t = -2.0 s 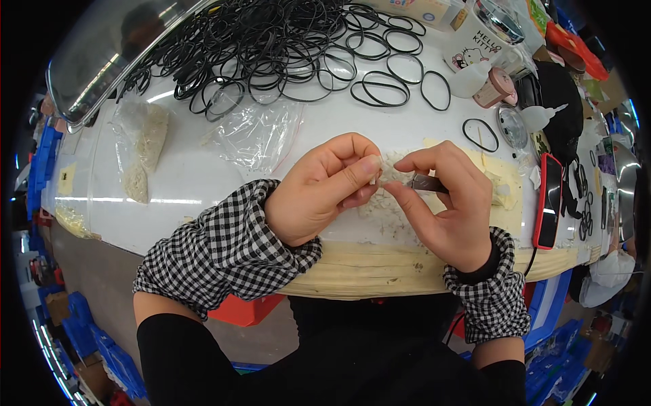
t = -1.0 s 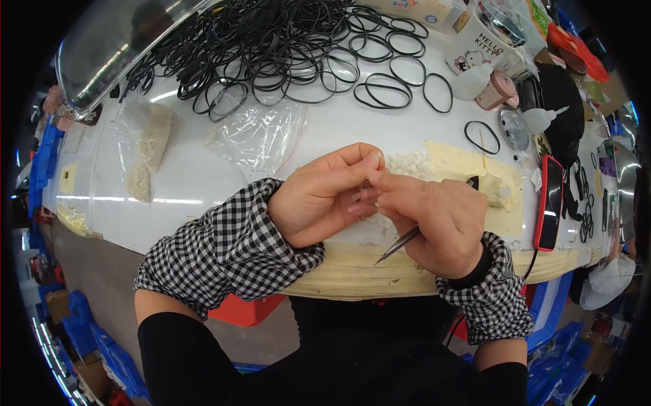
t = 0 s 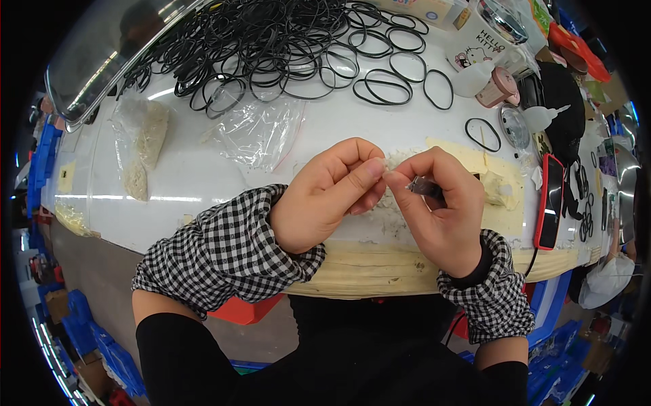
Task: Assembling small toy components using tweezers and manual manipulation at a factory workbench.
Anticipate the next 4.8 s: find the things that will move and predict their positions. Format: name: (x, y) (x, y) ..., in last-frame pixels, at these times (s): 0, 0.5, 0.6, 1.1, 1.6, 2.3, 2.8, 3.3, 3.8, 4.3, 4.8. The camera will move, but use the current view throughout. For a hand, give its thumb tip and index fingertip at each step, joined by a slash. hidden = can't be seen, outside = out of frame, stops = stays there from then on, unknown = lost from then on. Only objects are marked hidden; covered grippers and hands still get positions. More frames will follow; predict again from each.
metal trimming blade: (426, 188) (411, 175) (410, 175) (408, 178) (408, 178) (409, 179) (409, 179) (410, 180) (435, 175) (433, 180) (439, 176)
tiny white plastic part: (387, 168) (388, 172) (387, 172) (388, 172) (387, 173) (388, 174) (388, 175) (382, 164) (376, 155) (385, 169) (391, 163)
right hand: (392, 185)/(403, 179) (383, 187)/(419, 186) (383, 187)/(417, 188) (382, 188)/(414, 191) (380, 188)/(413, 191) (380, 189)/(413, 192) (381, 190)/(413, 191) (381, 191)/(414, 194) (396, 189)/(423, 191) (394, 179)/(404, 173) (414, 176)/(404, 158)

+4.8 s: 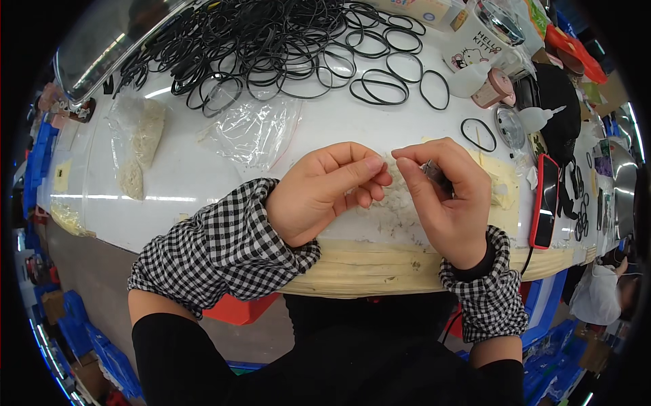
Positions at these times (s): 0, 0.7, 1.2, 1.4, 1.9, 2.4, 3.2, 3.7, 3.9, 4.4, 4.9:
metal trimming blade: (436, 176) (431, 180) (428, 186) (417, 196) (426, 199) (419, 209) (408, 176) stops
tiny white plastic part: (389, 162) (390, 167) (387, 162) (384, 158) (387, 164) (385, 160) (386, 176) stops
left hand: (370, 157)/(383, 169) (375, 163)/(388, 173) (375, 156)/(385, 174) (374, 155)/(387, 169) (373, 157)/(383, 171) (375, 157)/(391, 170) (375, 167)/(383, 181) (374, 166)/(378, 180) (376, 168)/(380, 182) stops
right hand: (411, 175)/(402, 157) (400, 179)/(404, 169) (407, 179)/(402, 162) (407, 180)/(395, 154) (410, 180)/(395, 155) (408, 186)/(395, 153) (381, 188)/(416, 185) (381, 189)/(415, 190) (381, 189)/(415, 187) (381, 188)/(418, 188) (384, 187)/(421, 190)

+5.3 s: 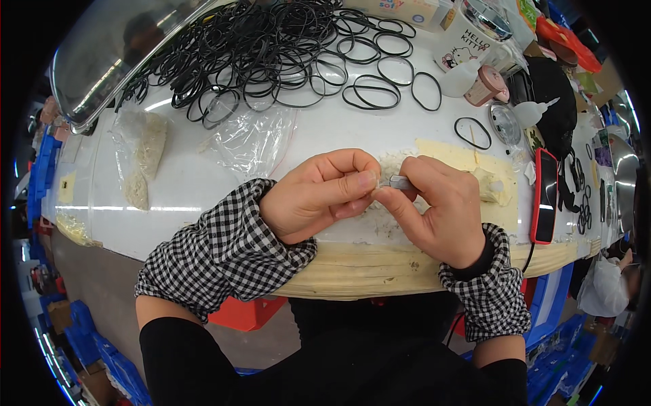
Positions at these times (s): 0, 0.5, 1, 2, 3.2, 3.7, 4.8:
metal trimming blade: (401, 183) (400, 185) (400, 185) (437, 167) (400, 191) (428, 186) (440, 170)
left hand: (369, 172)/(373, 187) (366, 175)/(374, 189) (368, 176)/(374, 192) (352, 156)/(352, 165) (340, 146)/(360, 140) (366, 166)/(384, 177) (368, 167)/(371, 187)
right hand: (375, 195)/(410, 194) (375, 197)/(408, 195) (375, 196)/(408, 194) (409, 160)/(418, 169) (389, 195)/(392, 184) (398, 181)/(390, 163) (396, 176)/(394, 139)

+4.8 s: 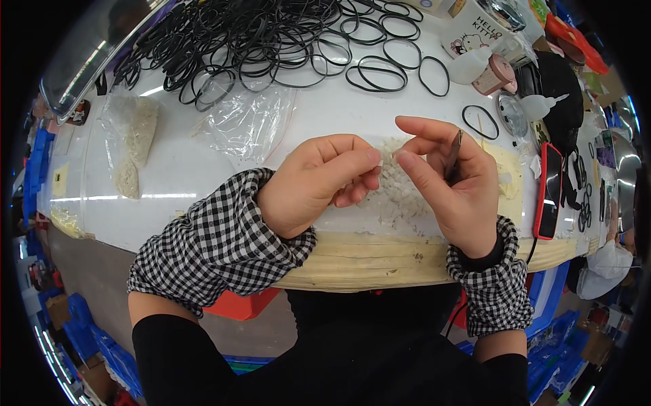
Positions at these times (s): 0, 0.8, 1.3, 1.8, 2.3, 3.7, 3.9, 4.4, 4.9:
metal trimming blade: (453, 157) (431, 184) (459, 156) (430, 182) (415, 193) (401, 160) (401, 160) (400, 165) (420, 168)
left hand: (375, 151)/(378, 173) (374, 148)/(385, 164) (372, 145)/(383, 166) (374, 145)/(381, 155) (370, 146)/(378, 153) (367, 138)/(376, 145) stops
right hand: (405, 162)/(404, 123) (410, 168)/(407, 136) (402, 174)/(404, 138) (397, 178)/(399, 143) (386, 173)/(392, 149) (374, 169)/(411, 170) (374, 169)/(412, 169) (375, 173)/(409, 172) (388, 174)/(392, 160)

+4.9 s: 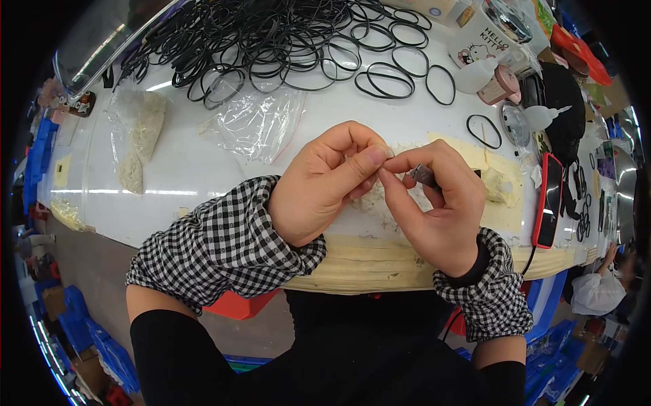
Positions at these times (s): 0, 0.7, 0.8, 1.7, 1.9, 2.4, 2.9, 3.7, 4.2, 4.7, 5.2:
metal trimming blade: (423, 176) (401, 169) (402, 170) (402, 169) (402, 172) (408, 190) (425, 174) (434, 171) (413, 164) (407, 167) (403, 172)
tiny white plastic part: (384, 162) (376, 166) (377, 166) (378, 167) (378, 167) (380, 168) (384, 147) (387, 157) (385, 158) (386, 163) (386, 165)
left hand: (373, 147)/(381, 156) (368, 139)/(383, 153) (369, 142)/(384, 153) (372, 141)/(383, 152) (372, 141)/(383, 152) (371, 144)/(384, 156) (369, 141)/(382, 155) (375, 147)/(383, 155) (376, 143)/(386, 171) stops
right hand: (393, 180)/(397, 167) (370, 182)/(411, 179) (371, 181)/(410, 179) (376, 177)/(413, 179) (376, 179)/(414, 182) (387, 186)/(395, 171) (406, 169)/(402, 146) (391, 170)/(404, 166) (381, 178)/(412, 181) (378, 177)/(408, 186) (377, 180)/(404, 190)

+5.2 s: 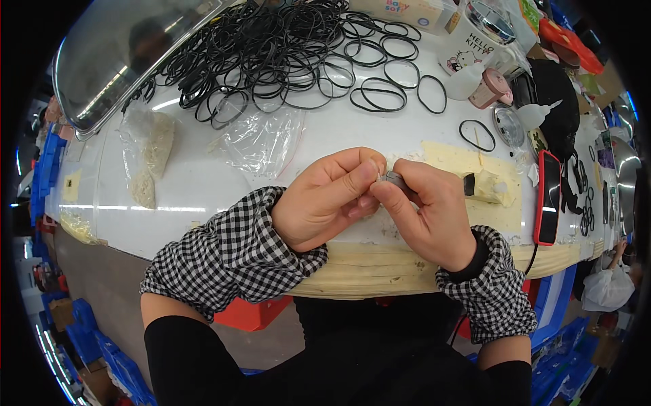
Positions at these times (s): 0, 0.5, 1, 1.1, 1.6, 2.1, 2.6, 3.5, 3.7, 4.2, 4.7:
metal trimming blade: (397, 181) (397, 179) (414, 175) (420, 172) (407, 188) (427, 177) (422, 186) (403, 176) (401, 177) stops
left hand: (366, 160)/(383, 179) (366, 161)/(384, 179) (362, 154)/(371, 174) (365, 155)/(372, 172) (360, 148)/(377, 163) (367, 160)/(379, 177) (368, 158)/(387, 173) (372, 168)/(383, 182) (371, 168)/(384, 184) unknown
right hand: (371, 189)/(399, 197) (370, 190)/(399, 197) (376, 192)/(408, 192) (380, 185)/(404, 181) (390, 185)/(389, 173) (394, 177)/(388, 157) (402, 183)/(391, 158) (375, 187)/(407, 190) (375, 189)/(407, 192) stops

